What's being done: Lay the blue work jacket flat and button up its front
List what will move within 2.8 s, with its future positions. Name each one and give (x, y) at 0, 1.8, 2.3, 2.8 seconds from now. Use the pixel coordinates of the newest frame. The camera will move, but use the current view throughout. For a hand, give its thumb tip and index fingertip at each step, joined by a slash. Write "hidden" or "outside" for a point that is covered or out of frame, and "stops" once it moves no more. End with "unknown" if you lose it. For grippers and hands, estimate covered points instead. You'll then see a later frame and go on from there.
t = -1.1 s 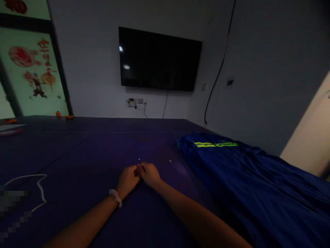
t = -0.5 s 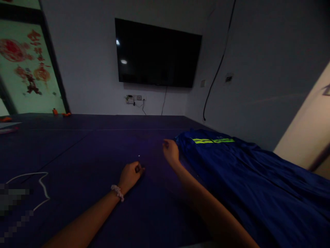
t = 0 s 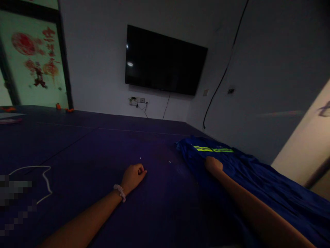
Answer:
dark blue work jacket with double neon stripe: (247, 180) (156, 181) (145, 169) (149, 179)
light blue work jacket with thin neon stripe: hidden (232, 168) (232, 168) (230, 175)
left hand: (147, 172)/(143, 176) (132, 139)/(129, 140) (118, 133)/(117, 133) (140, 151)/(138, 145)
right hand: (205, 161)/(206, 163) (189, 149)/(191, 149) (177, 137)/(180, 136) (192, 157)/(194, 152)

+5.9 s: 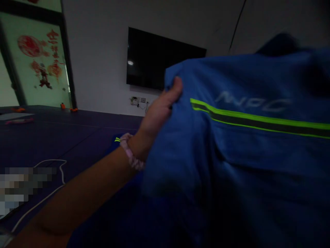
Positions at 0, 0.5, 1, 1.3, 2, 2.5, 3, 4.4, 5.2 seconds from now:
light blue work jacket with thin neon stripe: hidden (158, 169) (149, 177) (150, 176) (149, 175) (150, 178) (150, 177) (150, 172) (149, 171)

